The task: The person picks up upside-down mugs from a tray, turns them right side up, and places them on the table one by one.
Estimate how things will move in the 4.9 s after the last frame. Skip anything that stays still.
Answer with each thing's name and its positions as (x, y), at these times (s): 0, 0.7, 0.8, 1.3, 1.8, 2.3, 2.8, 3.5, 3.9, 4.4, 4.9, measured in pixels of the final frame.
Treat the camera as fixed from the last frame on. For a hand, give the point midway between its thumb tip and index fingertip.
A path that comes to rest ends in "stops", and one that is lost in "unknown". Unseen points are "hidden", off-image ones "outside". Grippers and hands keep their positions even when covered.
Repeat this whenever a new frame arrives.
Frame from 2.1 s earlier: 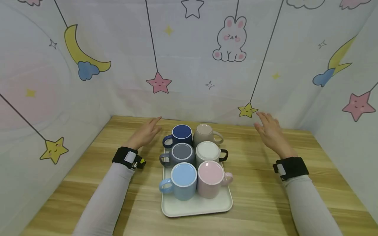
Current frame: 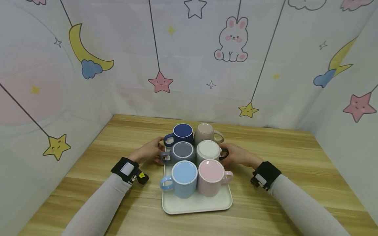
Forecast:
white rectangular tray: (197, 171) (197, 172) (197, 172) (201, 170) (206, 170) (213, 171) stops
beige mug: (204, 134) (204, 134) (205, 134) (212, 134) (218, 134) (225, 135) stops
white ribbed mug with black handle: (209, 153) (209, 153) (209, 153) (213, 154) (220, 154) (227, 155) stops
left hand: (164, 146) (164, 146) (164, 146) (170, 144) (176, 143) (183, 142) stops
right hand: (212, 156) (213, 157) (213, 158) (218, 159) (224, 160) (231, 160) (231, 160) (231, 160) (242, 151) (236, 132) (232, 136)

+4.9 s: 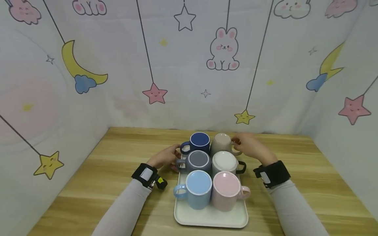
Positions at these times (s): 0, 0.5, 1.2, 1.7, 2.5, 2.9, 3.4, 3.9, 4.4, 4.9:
beige mug: (221, 144) (221, 144) (221, 144) (224, 140) (228, 131) (225, 126) (220, 121) (219, 119) (216, 118) (220, 113)
left hand: (179, 154) (178, 154) (178, 153) (179, 153) (179, 153) (180, 153) (178, 152) (174, 142) (185, 135) (198, 132)
right hand: (229, 143) (228, 145) (228, 144) (231, 138) (237, 131) (234, 128) (229, 127) (225, 127) (224, 127) (222, 126)

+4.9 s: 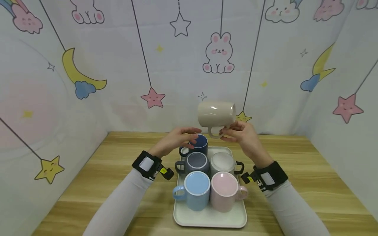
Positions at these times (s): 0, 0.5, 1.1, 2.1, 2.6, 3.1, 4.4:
beige mug: (216, 114) (217, 113) (218, 120) (204, 112) (184, 108) (164, 111) (140, 119)
left hand: (196, 134) (204, 133) (203, 132) (190, 125) (171, 123) (154, 123) (132, 131)
right hand: (219, 127) (218, 126) (217, 131) (225, 133) (233, 146) (234, 156) (231, 164)

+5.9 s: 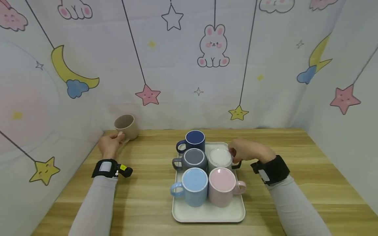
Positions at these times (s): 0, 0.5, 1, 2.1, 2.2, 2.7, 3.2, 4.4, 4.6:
white ribbed mug with black handle: (219, 161) (219, 161) (219, 161) (219, 159) (219, 159) (219, 158) (219, 158) (220, 149) (220, 145)
left hand: (120, 135) (121, 132) (119, 130) (163, 126) (165, 127) (173, 129) (173, 132) (174, 154) (175, 154)
right hand: (228, 159) (228, 159) (228, 159) (229, 157) (229, 157) (229, 156) (229, 154) (229, 145) (229, 142)

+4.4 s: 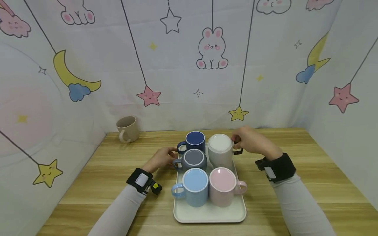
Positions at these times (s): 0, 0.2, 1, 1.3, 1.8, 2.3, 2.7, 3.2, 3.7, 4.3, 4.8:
white ribbed mug with black handle: (220, 150) (221, 146) (218, 133) (214, 125) (213, 118) (214, 113) (213, 112) (212, 111) (208, 114) (219, 114) (213, 112)
left hand: (175, 156) (175, 156) (175, 156) (175, 156) (175, 156) (174, 154) (175, 130) (200, 128) (203, 131) (201, 126) (195, 125)
right hand: (229, 146) (229, 143) (229, 133) (226, 128) (223, 125) (220, 122) (219, 121) (217, 122) (214, 125) (213, 129) (219, 138)

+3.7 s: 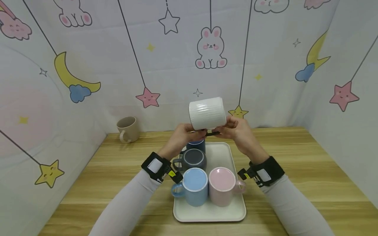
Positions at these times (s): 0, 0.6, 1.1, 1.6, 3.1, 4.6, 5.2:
white ribbed mug with black handle: (207, 113) (218, 114) (212, 112) (198, 108) (153, 99) (147, 120) (149, 126)
left hand: (202, 131) (200, 126) (194, 125) (181, 120) (146, 112) (146, 128) (146, 132)
right hand: (213, 125) (212, 128) (218, 138) (227, 151) (225, 155) stops

